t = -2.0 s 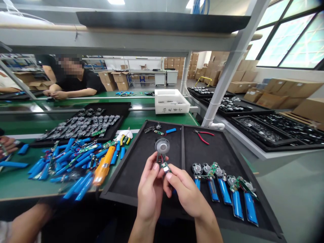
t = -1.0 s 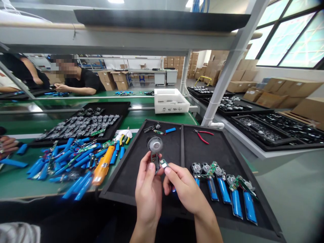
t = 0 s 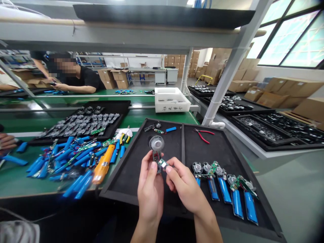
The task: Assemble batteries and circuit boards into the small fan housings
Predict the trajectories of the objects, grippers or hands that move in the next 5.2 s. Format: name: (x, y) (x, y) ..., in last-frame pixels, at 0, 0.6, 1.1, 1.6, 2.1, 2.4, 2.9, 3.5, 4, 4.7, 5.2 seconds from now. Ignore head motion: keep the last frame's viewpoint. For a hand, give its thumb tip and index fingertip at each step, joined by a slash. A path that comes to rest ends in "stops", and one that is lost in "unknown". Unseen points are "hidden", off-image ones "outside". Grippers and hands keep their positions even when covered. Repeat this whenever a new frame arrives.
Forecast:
fan assembly with circuit board and battery: (158, 155) (159, 155) (160, 154) (159, 154) (155, 153) (146, 171) (126, 231) (127, 228) (127, 228) (125, 235) (124, 238)
left hand: (154, 162)/(153, 152) (154, 162)/(152, 152) (155, 162)/(153, 152) (154, 161)/(153, 151) (150, 161)/(149, 151) (140, 181)/(138, 169) (122, 241)/(117, 231) (124, 237)/(119, 227) (124, 238)/(119, 228) outside/(115, 237) outside/(113, 242)
right hand: (166, 166)/(165, 175) (166, 166)/(165, 175) (166, 165)/(164, 172) (165, 165)/(162, 171) (165, 165)/(161, 173) (157, 190)/(153, 196) outside outside outside outside outside

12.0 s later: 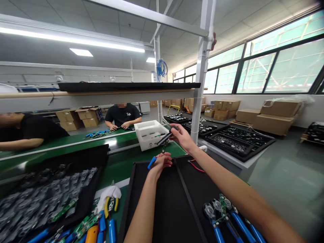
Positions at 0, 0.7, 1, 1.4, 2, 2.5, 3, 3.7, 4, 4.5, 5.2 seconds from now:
dark fan housing with green circuit board: (165, 138) (178, 144) (176, 166) (178, 167) (177, 160) (174, 159) (175, 159) (173, 159) (175, 160) (175, 159) (176, 163)
blue cylindrical battery: (152, 163) (158, 176) (161, 181) (162, 179) (163, 178) (162, 180) (162, 180) hidden hidden hidden hidden
red-handled cutting pliers: (195, 165) (195, 165) (196, 164) (197, 164) (186, 177) (184, 175) (184, 174) (184, 171) (183, 171) (183, 172) (194, 175)
left hand: (169, 152)/(170, 153) (175, 152)/(174, 155) (175, 170)/(174, 164) (177, 166)/(176, 169) (176, 161)/(177, 162) (174, 162)/(176, 162) (174, 163)/(177, 161) (175, 161)/(178, 162) (176, 161)/(177, 163) (176, 161)/(177, 164) (168, 147)/(170, 147)
right hand: (171, 130)/(169, 126) (177, 144)/(181, 143) (186, 162)/(190, 163) (192, 158)/(193, 162) (183, 170)/(183, 172) (180, 170)/(180, 171) (178, 167)/(181, 171) (180, 164)/(182, 171) (179, 163)/(182, 171) (180, 164)/(182, 170) (193, 179)/(197, 178)

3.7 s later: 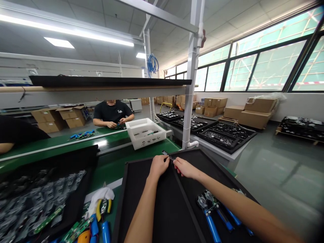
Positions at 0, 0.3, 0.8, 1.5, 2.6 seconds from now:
dark fan housing with green circuit board: (167, 156) (168, 157) (169, 155) (176, 156) (179, 159)
red-handled cutting pliers: (177, 167) (177, 166) (177, 167) (189, 168) (191, 171)
left hand: (169, 158)/(171, 158) (169, 157)/(171, 160) (170, 158)/(171, 160) (161, 144)/(163, 144) (163, 150)/(162, 147)
right hand: (173, 160)/(176, 167) (173, 159)/(175, 166) (174, 160)/(176, 166) (186, 173)/(190, 172) (44, 236)/(56, 229)

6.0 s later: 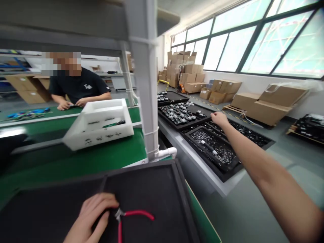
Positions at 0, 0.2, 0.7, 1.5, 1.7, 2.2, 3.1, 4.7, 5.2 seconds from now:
red-handled cutting pliers: (129, 220) (129, 220) (129, 220) (129, 220) (128, 227) (147, 209) (131, 171) (74, 223) (74, 223)
fan assembly with circuit board and battery: hidden outside outside outside outside outside (129, 223) (97, 182) (80, 185)
bunch of fan assemblies with blue batteries: outside outside outside hidden hidden hidden (142, 237) (162, 198) (162, 198)
left hand: (109, 216)/(117, 210) (109, 218)/(117, 214) (112, 220)/(114, 217) (93, 221)/(103, 218) (91, 226)/(104, 224) (102, 240)/(118, 222) (86, 199)/(98, 205) (71, 196)/(82, 198) (56, 182)/(78, 183)
right hand: (209, 116)/(211, 116) (208, 146)/(205, 146) outside unknown

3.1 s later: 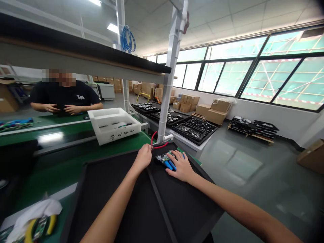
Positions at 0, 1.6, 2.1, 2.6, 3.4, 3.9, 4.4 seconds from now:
red-handled cutting pliers: (156, 143) (131, 174) stops
fan assembly with circuit board and battery: (164, 162) (143, 147) (135, 149) (136, 152) stops
left hand: (150, 145)/(153, 150) (143, 145)/(143, 150) (130, 143)/(136, 146) (133, 144)/(139, 146) (135, 145)/(140, 148) stops
right hand: (168, 170)/(168, 155) (145, 146)/(142, 145) (141, 152)/(141, 155) (141, 152)/(140, 157) (142, 153)/(143, 158) stops

